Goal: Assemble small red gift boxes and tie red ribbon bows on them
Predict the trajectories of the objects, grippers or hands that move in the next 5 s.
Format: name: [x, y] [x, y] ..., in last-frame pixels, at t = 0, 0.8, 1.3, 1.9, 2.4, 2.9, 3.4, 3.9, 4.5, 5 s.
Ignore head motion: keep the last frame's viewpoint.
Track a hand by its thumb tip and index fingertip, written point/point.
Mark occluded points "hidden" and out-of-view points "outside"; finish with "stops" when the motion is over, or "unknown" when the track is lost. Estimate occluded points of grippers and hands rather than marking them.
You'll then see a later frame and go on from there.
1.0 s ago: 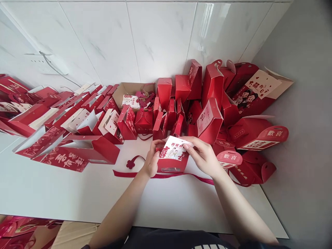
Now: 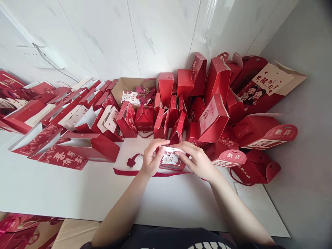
small red gift box: [172, 162] [173, 162] [172, 162] [173, 163] [174, 163] [173, 163] [173, 170] [172, 160] [170, 162] [170, 164]
left hand: [163, 148]/[169, 143] [162, 150]/[171, 147] [161, 150]/[171, 144] [161, 147]/[169, 145] [165, 149]/[171, 148] [171, 150]/[171, 149] [169, 149]/[165, 153] [170, 151]/[167, 149] [131, 165]/[129, 162] [130, 160]/[127, 163]
right hand: [178, 152]/[169, 149] [182, 154]/[176, 151] [182, 155]/[175, 152] [182, 155]/[176, 153] [182, 154]/[177, 151] [182, 151]/[181, 144] [182, 147]/[185, 136] [181, 149]/[178, 145] [181, 152]/[178, 148] [181, 153]/[178, 148]

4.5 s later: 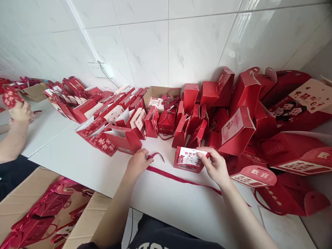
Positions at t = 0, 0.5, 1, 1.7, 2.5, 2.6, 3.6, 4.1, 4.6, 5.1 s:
small red gift box: [188, 162] [188, 163] [177, 161] [181, 145] stops
white illustrated card: [190, 157] [190, 158] [192, 165] [194, 151] stops
red strap with flower end: [151, 156] [151, 151] [155, 146] [189, 168] [190, 167] [190, 167] [176, 166] [178, 162] [156, 145] [158, 145]
small gold fastener: hidden hidden hidden hidden hidden hidden [188, 156] [182, 154] [193, 150] [203, 158]
left hand: [151, 158]/[149, 155] [153, 153]/[149, 155] [157, 150]/[154, 152] [177, 161]/[180, 155] [183, 169]/[185, 157] [183, 168]/[184, 158] [165, 154]/[171, 152] [176, 156]/[182, 150] [152, 144]/[152, 147] [183, 151]/[191, 152]
right hand: [199, 155]/[197, 150] [199, 156]/[196, 150] [202, 155]/[200, 146] [187, 163]/[184, 157] [186, 166]/[182, 157] [185, 166]/[182, 158] [191, 158]/[191, 159] [184, 157]/[183, 155] [197, 153]/[194, 149] [202, 162]/[206, 156]

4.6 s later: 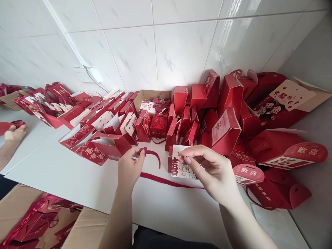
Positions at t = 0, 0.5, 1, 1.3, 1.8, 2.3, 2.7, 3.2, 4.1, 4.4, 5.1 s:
small gold fastener: [183, 157] [191, 167] [194, 171] [194, 172] [198, 170] [197, 173] [202, 181] [200, 184] [202, 184] stops
left hand: [144, 151]/[144, 154] [173, 158]/[181, 158] [192, 168]/[198, 169] [201, 178]/[198, 172] [190, 173]/[201, 163] [187, 174]/[202, 164] [198, 180]/[211, 172] [200, 186]/[210, 177] [203, 187]/[207, 181] [204, 190]/[209, 183] [203, 189]/[205, 184]
right hand: [187, 160]/[183, 156] [190, 170]/[193, 165] [196, 172]/[197, 163] [199, 171]/[197, 170] [205, 175]/[204, 169] [203, 174]/[200, 174] [205, 182]/[203, 177] [209, 186]/[205, 179] [206, 185]/[211, 176] [209, 186]/[210, 185] [209, 187]/[212, 188]

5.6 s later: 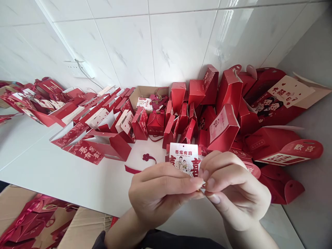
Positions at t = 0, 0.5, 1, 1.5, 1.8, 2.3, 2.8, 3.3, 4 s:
small gold fastener: [202, 189] [200, 191] [202, 194] [198, 189] [199, 187] [199, 190] [199, 189] [203, 190] [202, 196]
left hand: [201, 191]/[203, 188] [210, 201]/[209, 191] [208, 201]/[211, 189] [202, 192]/[210, 184] [199, 188]/[205, 183] [203, 193]/[205, 186] [201, 194]/[200, 187] [206, 195]/[201, 188] [208, 200]/[205, 190]
right hand: [207, 193]/[208, 191] [203, 193]/[205, 190] [204, 197]/[206, 195] [198, 188]/[198, 188] [200, 188]/[200, 187] [199, 189]/[200, 191] [201, 184]/[200, 186] [206, 184]/[204, 187] [211, 194]/[210, 195]

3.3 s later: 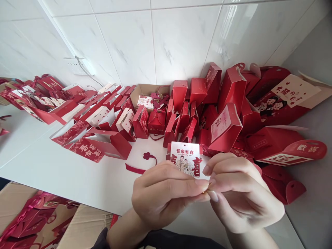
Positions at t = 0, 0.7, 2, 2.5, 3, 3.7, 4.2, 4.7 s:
small red gift box: [169, 152] [169, 152] [169, 152] [169, 152] [171, 153] [172, 154] [184, 162] [182, 162]
small gold fastener: [207, 191] [206, 196] [205, 192] [203, 190] [188, 160] [196, 146] [195, 150] [197, 149]
left hand: [210, 196]/[205, 189] [212, 201]/[209, 191] [208, 196]/[213, 186] [208, 194]/[208, 187] [184, 161]/[194, 158] [186, 157]/[189, 136] [185, 161]/[181, 148] [170, 153]/[176, 144]
right hand: [209, 184]/[208, 188] [215, 195]/[215, 196] [208, 195]/[208, 191] [221, 186]/[213, 184] [189, 162]/[187, 165] [199, 147]/[195, 142] [198, 151]/[196, 148] [201, 153]/[200, 150]

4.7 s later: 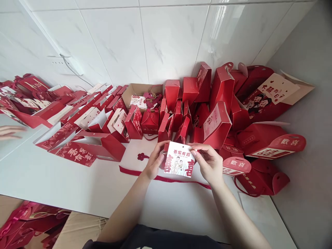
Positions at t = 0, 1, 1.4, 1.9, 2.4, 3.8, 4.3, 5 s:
small red gift box: [175, 162] [176, 162] [176, 162] [178, 163] [182, 160] [188, 164] stops
white illustrated card: [179, 160] [177, 162] [177, 161] [178, 163] [178, 161] [185, 160] stops
left hand: [163, 154]/[169, 144] [170, 153]/[168, 156] [174, 163]/[174, 152] [175, 152]/[174, 147] [174, 148]/[173, 146] [183, 157]/[181, 151] [185, 156]/[182, 148] [185, 155]/[184, 152]
right hand: [193, 152]/[192, 149] [189, 151]/[190, 151] [188, 154]/[189, 153] [192, 153]/[193, 151] [199, 169]/[199, 168] [203, 157]/[202, 159] [205, 157]/[204, 158] [206, 155]/[204, 156]

